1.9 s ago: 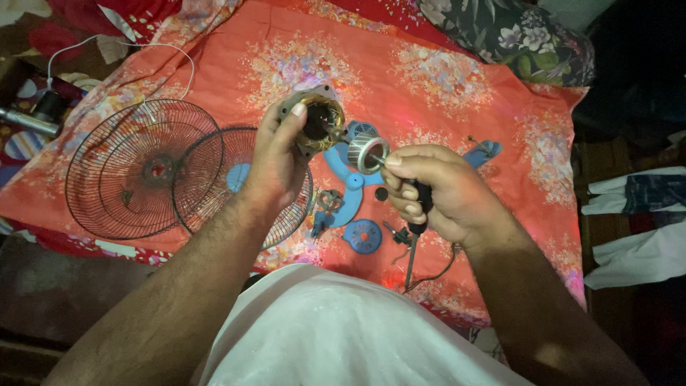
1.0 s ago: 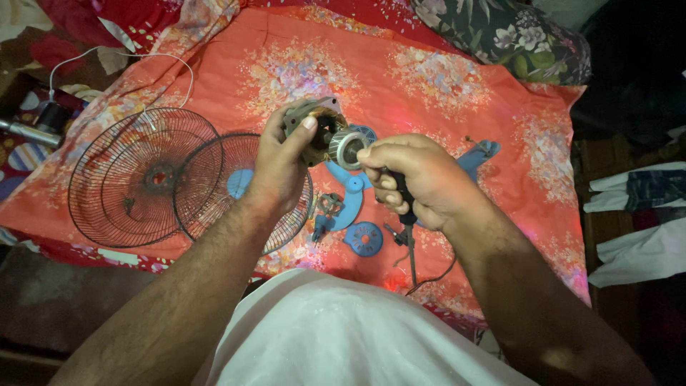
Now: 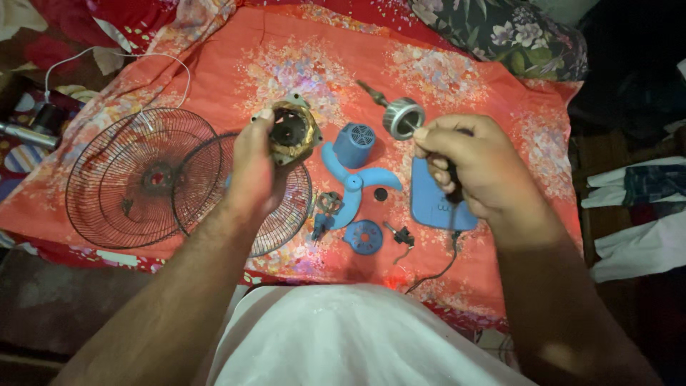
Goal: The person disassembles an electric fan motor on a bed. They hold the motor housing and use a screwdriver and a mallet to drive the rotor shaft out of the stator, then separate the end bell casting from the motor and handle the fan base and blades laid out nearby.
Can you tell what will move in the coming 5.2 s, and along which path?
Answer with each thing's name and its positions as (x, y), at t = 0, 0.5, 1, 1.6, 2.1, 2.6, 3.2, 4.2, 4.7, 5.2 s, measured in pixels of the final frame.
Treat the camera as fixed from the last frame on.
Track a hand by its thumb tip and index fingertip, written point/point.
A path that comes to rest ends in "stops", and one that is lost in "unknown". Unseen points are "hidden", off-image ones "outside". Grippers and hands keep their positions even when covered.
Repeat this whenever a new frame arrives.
motor stator housing with copper windings: (289, 130) (338, 158) (336, 166) (332, 142) (315, 125) (310, 102) (312, 109) (313, 119) (317, 130) (322, 132)
metal rotor with shaft: (403, 118) (387, 125) (374, 132) (363, 151) (346, 133) (374, 120) (356, 136) (329, 136) (326, 138) (336, 144)
black-handled screwdriver: (454, 195) (443, 120) (427, 102) (409, 159) (389, 207) (412, 196) (415, 213) (396, 210) (386, 211) (396, 201)
left hand: (267, 116)/(294, 108) (318, 137)/(346, 120) (313, 132)/(359, 137) (291, 114)/(348, 117) (272, 101)/(336, 107) (270, 77)/(312, 77) (298, 95)/(304, 81) (309, 115)/(299, 89) (312, 126)/(305, 102) (329, 138)/(316, 105)
right hand: (423, 133)/(425, 153) (415, 128)/(420, 138) (389, 114)/(405, 123) (372, 99)/(373, 116) (356, 166)/(358, 176) (389, 152)/(390, 164) (394, 150)/(395, 178) (349, 144)/(358, 172) (341, 137)/(346, 165) (339, 154)/(345, 171)

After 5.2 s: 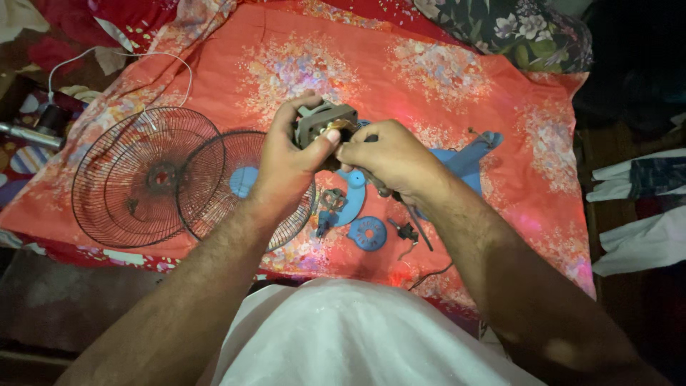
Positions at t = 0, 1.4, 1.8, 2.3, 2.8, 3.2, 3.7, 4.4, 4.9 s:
motor stator housing with copper windings: (325, 129) (347, 111) (338, 106) (320, 132) (334, 132) (346, 137) (322, 148) (289, 210) (299, 213)
metal rotor with shaft: (339, 140) (350, 117) (341, 115) (316, 133) (329, 132) (343, 135) (319, 148) (307, 214) hidden
black-handled screwdriver: (400, 197) (390, 204) (382, 206) (397, 140) (393, 202) (394, 208) (391, 226) (371, 259) (358, 277)
left hand: (332, 135)/(319, 102) (366, 150)/(330, 80) (356, 130)/(312, 85) (281, 113)/(333, 118) (295, 102)/(345, 114) (316, 104)/(356, 117) (294, 121)/(331, 133) (296, 196)/(284, 196) (310, 213)/(289, 202)
right hand: (342, 151)/(348, 167) (360, 146)/(367, 164) (354, 132)/(360, 157) (354, 128)/(365, 138) (356, 135)/(359, 158) (370, 135)/(363, 160) (344, 152)/(352, 182) (318, 210)/(320, 233) (313, 230)/(317, 249)

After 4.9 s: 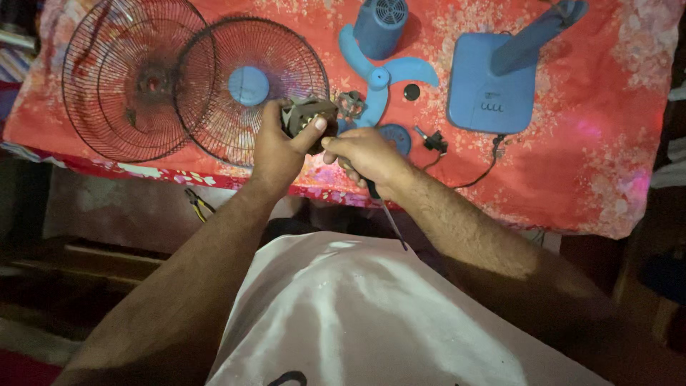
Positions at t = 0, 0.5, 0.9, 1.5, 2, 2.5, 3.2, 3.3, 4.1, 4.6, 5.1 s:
motor stator housing with copper windings: (309, 121) (315, 134) (337, 117) (350, 110) (357, 94) (351, 80) (336, 33) (332, 32) (357, 26) (374, 8) outside
metal rotor with shaft: hidden hidden hidden hidden (359, 101) (355, 88) (346, 45) (344, 44) (357, 29) (375, 11) (370, 1)
black-handled screwdriver: (375, 193) (376, 202) (382, 197) (423, 196) (411, 165) (419, 154) (431, 137) (432, 138) (407, 64) (424, 66) (427, 42)
left hand: (321, 121)/(297, 108) (324, 131)/(306, 120) (345, 123)/(326, 102) (360, 111)/(341, 104) (338, 72)/(349, 75) (331, 60)/(339, 58) (309, 18)/(313, 13) (306, 13)/(307, 7) (325, 21)/outside outside outside
right hand: (325, 141)/(330, 163) (329, 150)/(338, 170) (344, 138)/(344, 159) (360, 130)/(367, 146) (363, 104)/(375, 125) (352, 100)/(365, 118) (379, 58)/(373, 79) (384, 63)/(380, 78) (366, 61)/(369, 80) (382, 54)/(382, 67) (375, 41)/(377, 59)

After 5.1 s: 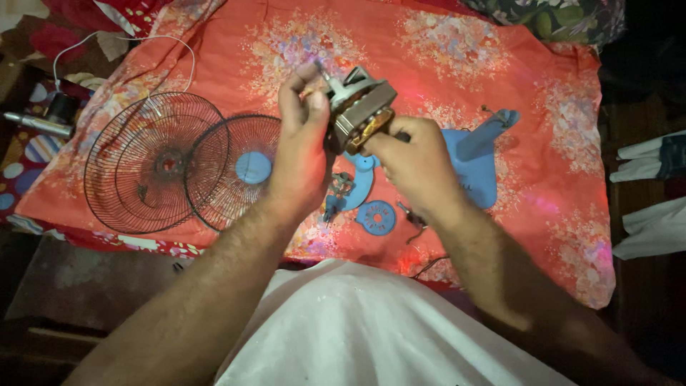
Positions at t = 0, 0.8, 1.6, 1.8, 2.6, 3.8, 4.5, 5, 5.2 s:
motor stator housing with copper windings: (359, 110) (347, 131) (358, 120) (363, 114) (369, 105) (359, 117) (310, 181) (318, 198) (322, 194)
metal rotor with shaft: (359, 112) (343, 130) (368, 118) (373, 111) (376, 98) (360, 112) (310, 181) (318, 197) (322, 194)
black-handled screwdriver: (403, 139) (415, 112) (404, 130) (409, 126) (414, 113) (413, 120) (401, 224) (396, 215) (398, 214)
left hand: (314, 94)/(316, 66) (312, 113)/(356, 113) (312, 89)/(360, 109) (325, 93)/(363, 111) (324, 92)/(371, 114) (329, 97)/(362, 103) (289, 172)/(320, 172) (297, 191)/(321, 189) (300, 185)/(325, 188)
right hand: (363, 138)/(364, 150) (367, 104)/(367, 123) (365, 161)/(364, 98) (369, 151)/(366, 91) (369, 135)/(375, 82) (369, 142)/(378, 74) (406, 197)/(403, 188) (404, 192)/(404, 184) (411, 194)/(412, 187)

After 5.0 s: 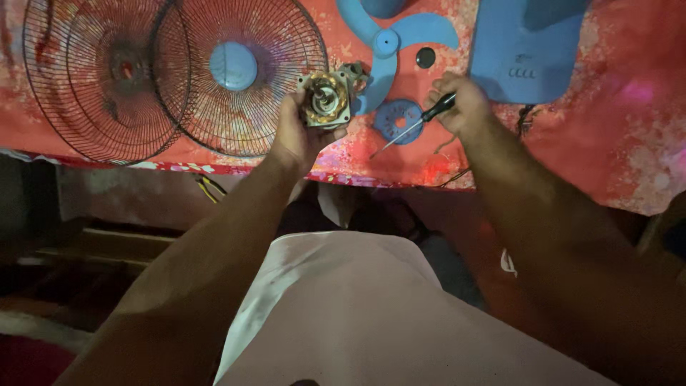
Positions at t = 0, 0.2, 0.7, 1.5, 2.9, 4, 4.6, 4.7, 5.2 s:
motor stator housing with copper windings: (326, 100) (331, 94) (335, 95) (340, 115) (395, 123) (403, 110) (370, 94) (355, 94) (309, 107)
metal rotor with shaft: (326, 99) (331, 94) (335, 95) (340, 114) (395, 122) (404, 109) (371, 93) (355, 93) (310, 105)
black-handled screwdriver: (426, 116) (428, 114) (448, 111) (436, 87) stops
left hand: (298, 93)/(330, 87) (302, 85)/(334, 84) (309, 85)/(343, 84) (318, 102)/(348, 101) (387, 107)/(398, 116) (391, 95)/(408, 103) (349, 76)/(380, 78) (332, 76)/(364, 78) (285, 95)/(316, 91)
right hand: (439, 81)/(440, 68) (448, 82)/(451, 71) (473, 105)/(464, 106) (443, 118)/(449, 120) (488, 126)/(489, 113) (496, 127)/(502, 135) (451, 98)/(455, 89) (440, 101)/(443, 95) (422, 112)/(421, 101)

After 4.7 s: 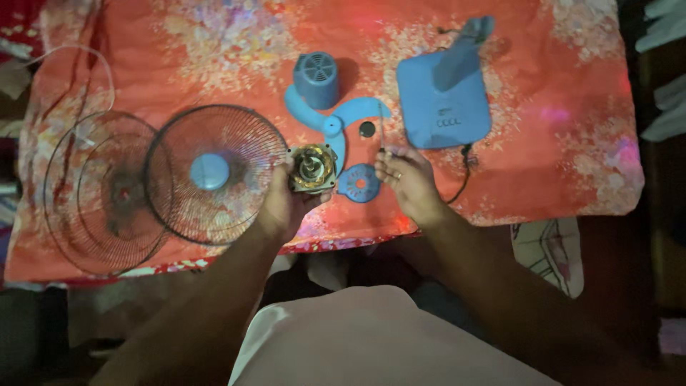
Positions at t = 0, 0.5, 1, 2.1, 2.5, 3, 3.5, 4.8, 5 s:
motor stator housing with copper windings: (312, 168) (279, 187) (294, 193) (303, 196) (300, 195) (284, 161) (258, 87) (254, 22) (247, 36)
metal rotor with shaft: (312, 167) (280, 186) (295, 192) (303, 196) (300, 195) (284, 160) (257, 84) (279, 2) (267, 15)
black-handled screwdriver: (383, 145) (383, 145) (387, 152) (369, 129) (368, 141) (354, 121) (350, 94) (324, 51) (320, 56)
left hand: (289, 159)/(317, 154) (256, 183)/(283, 174) (273, 189)/(292, 178) (284, 194)/(303, 186) (281, 194)/(299, 185) (260, 153)/(294, 145) (213, 81)/(255, 61) (239, 76)/(191, 22) (223, 85)/(207, 11)
right hand: (389, 158)/(390, 152) (385, 170)/(381, 162) (386, 155)/(388, 158) (364, 135)/(371, 135) (363, 148)/(367, 152) (337, 124)/(347, 117) (348, 76)/(347, 71) (312, 9)/(324, 25) (299, 25)/(309, 37)

